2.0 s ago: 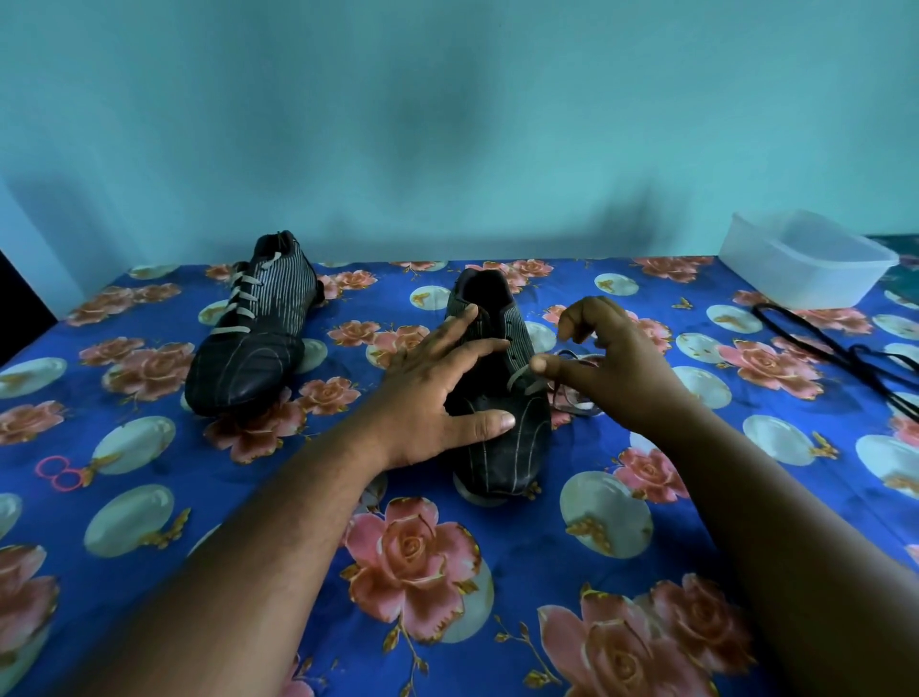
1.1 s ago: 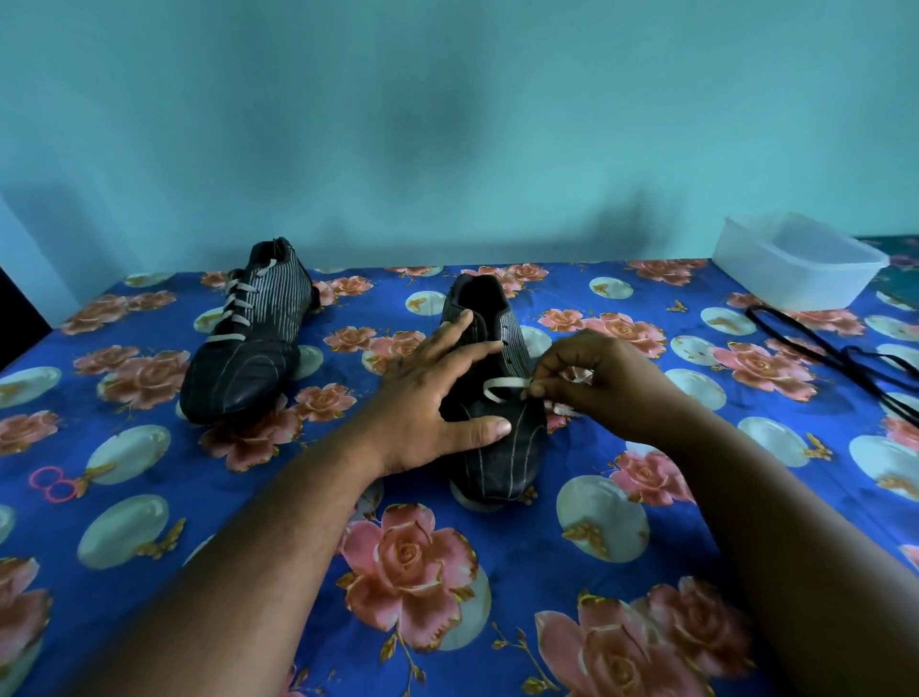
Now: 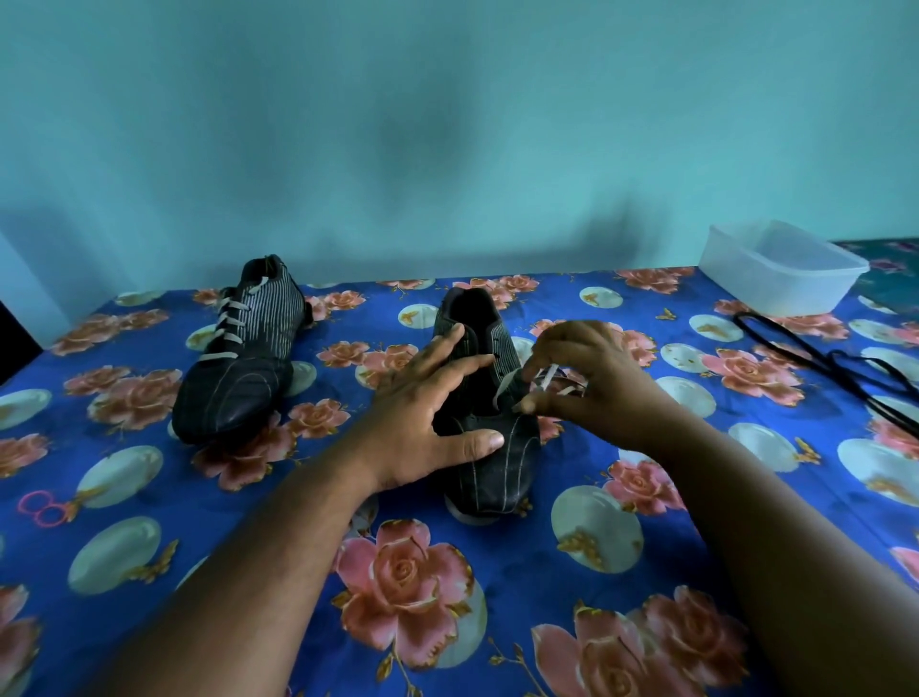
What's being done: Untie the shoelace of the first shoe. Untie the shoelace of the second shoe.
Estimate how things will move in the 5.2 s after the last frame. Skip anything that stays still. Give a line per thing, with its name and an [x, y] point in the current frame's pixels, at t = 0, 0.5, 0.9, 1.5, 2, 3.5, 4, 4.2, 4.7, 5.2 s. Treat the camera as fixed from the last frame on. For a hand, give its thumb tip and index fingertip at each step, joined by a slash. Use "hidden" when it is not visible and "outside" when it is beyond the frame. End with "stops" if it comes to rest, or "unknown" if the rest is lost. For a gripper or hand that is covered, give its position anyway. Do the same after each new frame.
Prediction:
black striped shoe: [485, 405] [486, 404] [485, 403] [487, 401] [488, 400] [493, 345] [490, 292] [491, 297] [473, 297] [473, 297]
black striped shoe: [243, 352] [243, 352] [243, 352] [243, 352] [243, 352] [243, 352] [243, 352] [243, 352] [253, 340] [294, 363]
white flat shoelace: [540, 387] [558, 387] [551, 390] [543, 410] [570, 425] [725, 381] stops
white flat shoelace: [230, 320] [230, 320] [230, 320] [230, 320] [230, 320] [230, 320] [230, 320] [230, 320] [226, 320] [264, 339]
left hand: [500, 437]/[492, 354] [501, 438]/[492, 356] [500, 439]/[492, 356] [499, 431]/[479, 337] [496, 420]/[467, 331] [527, 423]/[464, 332] [523, 347]/[462, 285] [516, 354]/[455, 283] [276, 406]/[206, 346] [333, 440]/[256, 365]
right hand: [521, 402]/[523, 379] [569, 341]/[577, 333] [546, 355]/[552, 367] [545, 368]/[542, 355] [567, 376]/[566, 352] [537, 373]/[530, 350] [526, 381]/[528, 373] [518, 380]/[522, 377] [417, 438]/[434, 428] [400, 420]/[410, 416]

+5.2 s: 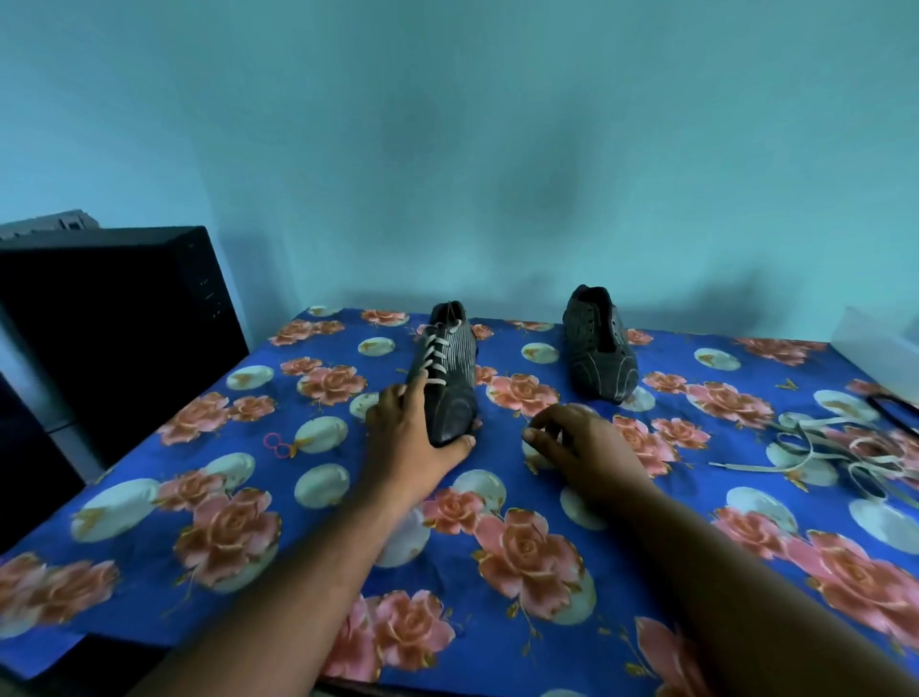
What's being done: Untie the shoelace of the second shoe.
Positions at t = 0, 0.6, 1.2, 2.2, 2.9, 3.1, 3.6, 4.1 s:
black striped shoe: [448, 374] [551, 431] [547, 441] stops
white flat shoelace: [435, 352] [543, 402] [543, 400] [544, 389] [541, 406] stops
left hand: [472, 438]/[424, 371] [578, 457]/[513, 386] [539, 377]/[533, 382] [462, 338]/[463, 337] [422, 402]/[417, 368] [475, 366]/[468, 355] [533, 394]/[539, 366] [536, 395]/[542, 369]
right hand: [527, 432]/[533, 432] [557, 407]/[574, 379] [565, 382]/[570, 380] [683, 330]/[681, 365] [666, 393]/[692, 414] [651, 379]/[674, 380] [557, 393]/[557, 383] [555, 398]/[560, 408]

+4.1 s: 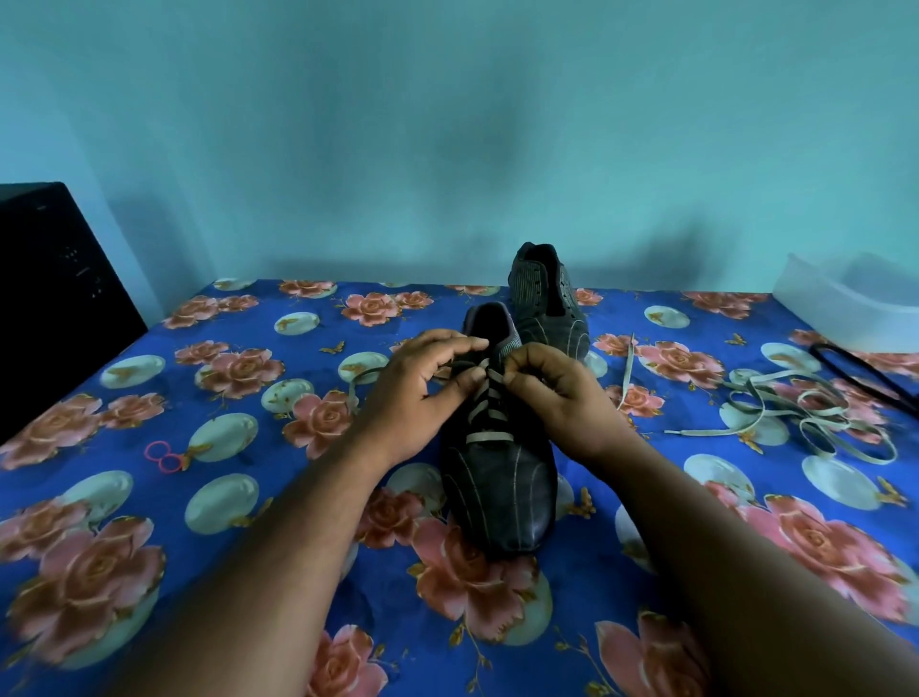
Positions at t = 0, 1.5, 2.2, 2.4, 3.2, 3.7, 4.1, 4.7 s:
right hand: [501, 375]/[507, 385] [506, 355]/[531, 392] [508, 358]/[515, 381] [549, 328]/[547, 350] [505, 363]/[505, 359] [512, 353]/[524, 334] [494, 374]/[509, 364] [560, 351]/[566, 349]

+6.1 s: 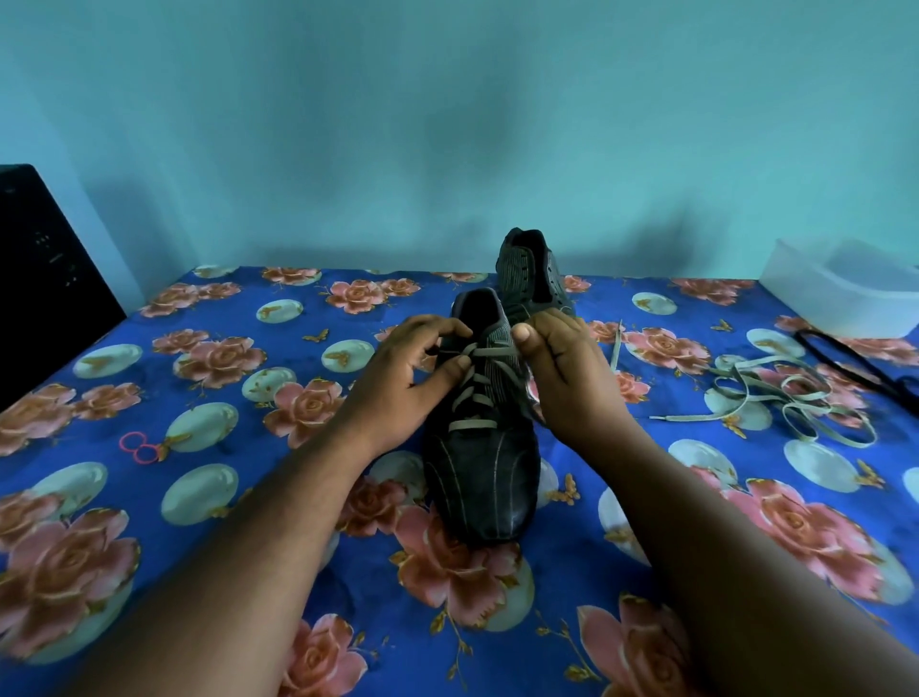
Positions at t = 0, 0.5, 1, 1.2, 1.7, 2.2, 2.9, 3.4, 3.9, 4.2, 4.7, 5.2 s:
white flat shoelace: [485, 375] [492, 385] [471, 385] [467, 383] [468, 383] [469, 378] [465, 377] [463, 375] [468, 386] stops
left hand: [463, 360]/[468, 334] [466, 359]/[468, 331] [465, 357]/[465, 357] [444, 356]/[427, 385] [449, 348]/[440, 372] [461, 340]/[457, 359] [450, 332]/[452, 350] [427, 346]/[421, 372] [465, 348]/[454, 368] [428, 365]/[405, 388] [445, 354]/[430, 372] [462, 350]/[452, 362]
right hand: [521, 321]/[533, 357] [572, 334]/[598, 353] [496, 357]/[483, 318] [495, 357]/[485, 319] [485, 362]/[484, 320] [483, 367]/[482, 321] stops

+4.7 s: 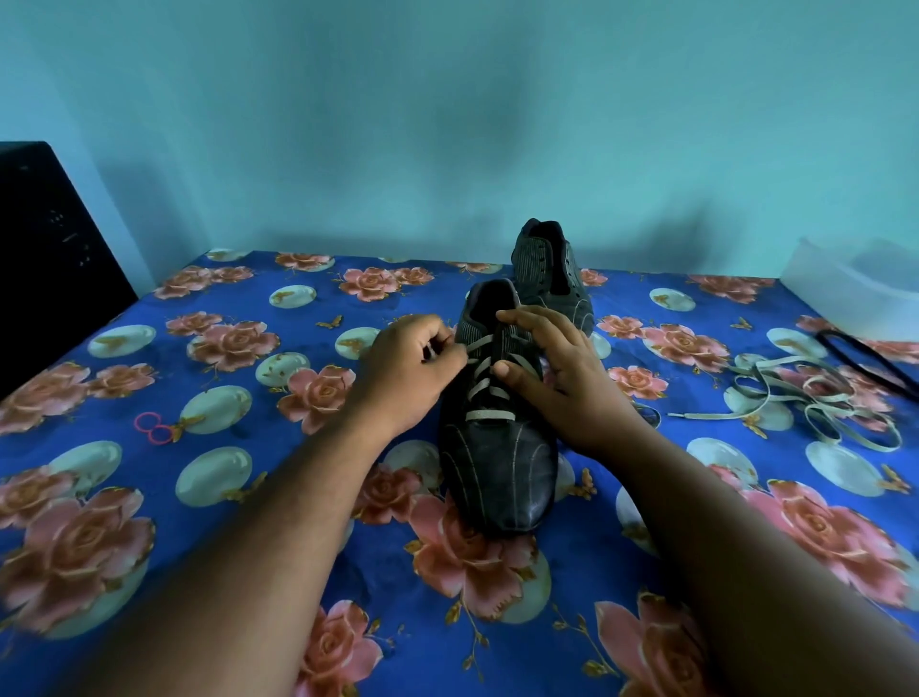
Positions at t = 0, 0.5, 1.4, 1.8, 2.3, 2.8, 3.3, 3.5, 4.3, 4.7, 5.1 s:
left hand: [464, 343]/[447, 361] [482, 339]/[470, 351] [452, 351]/[431, 380] [447, 332]/[437, 334] [462, 337]/[443, 354] [493, 380]/[479, 301] [496, 387]/[480, 303] stops
right hand: [500, 359]/[502, 311] [502, 360]/[502, 311] [499, 361]/[502, 312] [500, 373]/[518, 312] [503, 366]/[515, 320] [498, 362]/[501, 354] [503, 364]/[509, 368] [499, 362]/[500, 347] [497, 358]/[501, 368] [513, 358]/[515, 373] [512, 347]/[519, 368]

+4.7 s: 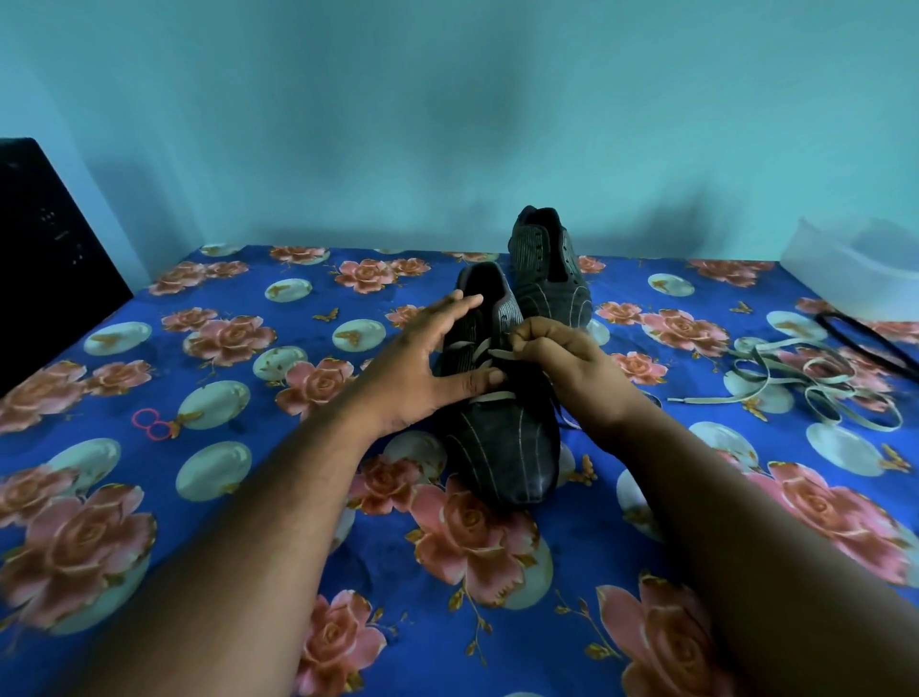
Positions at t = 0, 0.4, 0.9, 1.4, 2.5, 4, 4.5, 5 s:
white flat shoelace: [491, 358] [491, 356] [502, 349] [507, 342] [491, 353] [513, 343] [493, 351] [504, 351]
right hand: [511, 346]/[514, 361] [509, 335]/[517, 356] [537, 306]/[538, 343] [553, 300]/[549, 318] [509, 340]/[520, 347] [561, 286]/[563, 299] [503, 334]/[510, 333] [532, 334]/[536, 344]

